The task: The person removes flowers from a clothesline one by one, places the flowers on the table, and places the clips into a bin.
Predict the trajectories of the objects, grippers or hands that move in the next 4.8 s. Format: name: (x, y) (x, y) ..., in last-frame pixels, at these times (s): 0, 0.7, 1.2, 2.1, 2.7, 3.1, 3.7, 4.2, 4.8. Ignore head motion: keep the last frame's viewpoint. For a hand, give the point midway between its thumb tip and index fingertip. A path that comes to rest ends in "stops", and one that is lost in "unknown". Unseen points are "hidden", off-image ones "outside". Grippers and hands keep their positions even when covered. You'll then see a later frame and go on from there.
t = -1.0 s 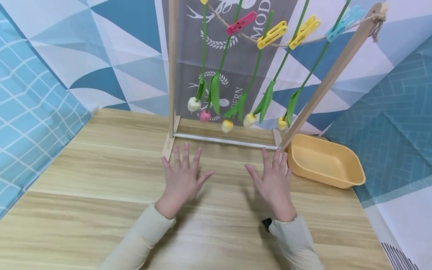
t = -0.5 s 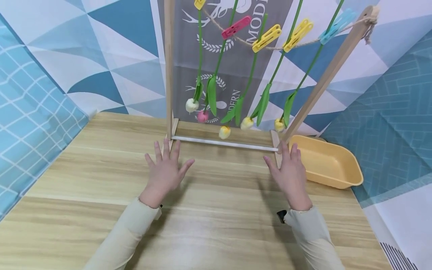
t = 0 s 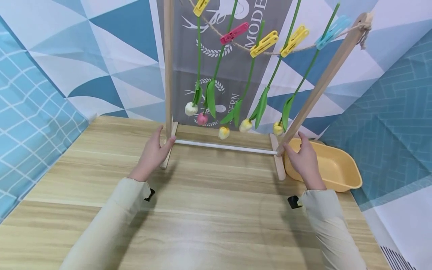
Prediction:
left hand: (163, 130) (165, 122) (168, 122) (167, 126) (166, 128) (167, 128) (162, 132) (164, 145) (171, 143)
right hand: (291, 136) (296, 117) (295, 119) (296, 122) (298, 122) (297, 123) (301, 128) (290, 147) (265, 146)

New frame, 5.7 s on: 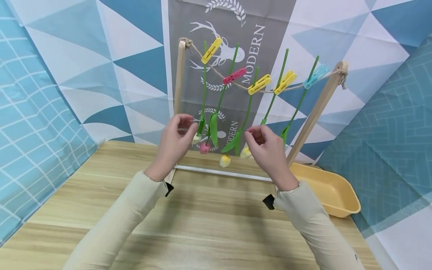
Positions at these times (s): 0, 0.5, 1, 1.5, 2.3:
left hand: (191, 122) (194, 98) (199, 83) (204, 75) (205, 75)
right hand: (243, 133) (235, 100) (221, 55) (214, 34) (210, 38)

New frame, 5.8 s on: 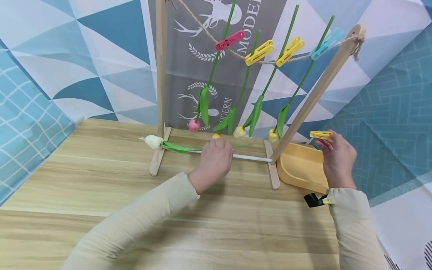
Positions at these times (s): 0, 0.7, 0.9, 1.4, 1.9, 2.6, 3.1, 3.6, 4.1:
white tulip: (188, 150) (198, 162) (199, 162) (202, 166) (204, 168) (204, 169) (204, 170) stops
yellow clothespin: (321, 135) (305, 154) (302, 156) (292, 157) (287, 161) (287, 164) (287, 166) stops
left hand: (225, 152) (229, 166) (229, 167) (230, 170) (227, 174) (226, 175) (227, 176) (225, 176) (217, 174)
right hand: (327, 130) (310, 154) (305, 155) (296, 156) (286, 161) (286, 166) stops

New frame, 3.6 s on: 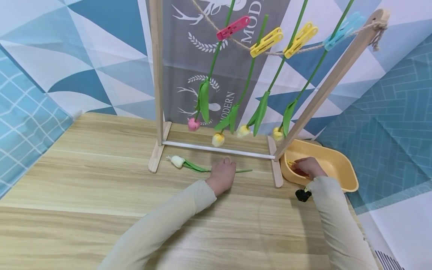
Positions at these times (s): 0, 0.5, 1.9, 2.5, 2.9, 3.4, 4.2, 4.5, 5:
left hand: (226, 174) (218, 171) (188, 162) (176, 146) (174, 128) (183, 91) (205, 54) (209, 49) (217, 46)
right hand: (292, 166) (293, 163) (261, 155) (250, 150) (242, 135) (238, 97) (244, 15) (244, 9) (242, 6)

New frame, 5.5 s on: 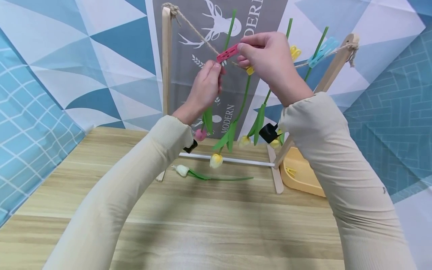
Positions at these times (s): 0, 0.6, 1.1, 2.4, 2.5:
pink tulip: (211, 106) (209, 108) (207, 109) (206, 75) (206, 78)
red clothespin: (228, 53) (228, 54) (228, 55) (244, 38) (250, 40)
left hand: (218, 66) (221, 65) (219, 68) (206, 78) (206, 82)
right hand: (234, 41) (233, 44) (234, 46) (255, 29) (260, 32)

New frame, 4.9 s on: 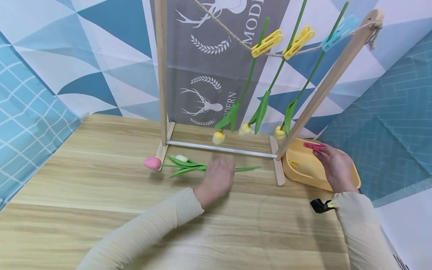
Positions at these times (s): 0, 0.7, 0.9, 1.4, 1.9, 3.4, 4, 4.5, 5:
pink tulip: (201, 168) (210, 169) (213, 170) (215, 168) (216, 167) (213, 167) (213, 168) (217, 171) (217, 171)
red clothespin: (314, 146) (305, 150) (302, 149) (295, 148) (292, 153) stops
left hand: (228, 172) (231, 182) (234, 184) (236, 185) (236, 186) (232, 186) (231, 185) (226, 182) (217, 175)
right hand: (320, 144) (311, 148) (308, 147) (299, 147) (296, 152) (294, 160) (297, 152) (298, 149) (287, 152)

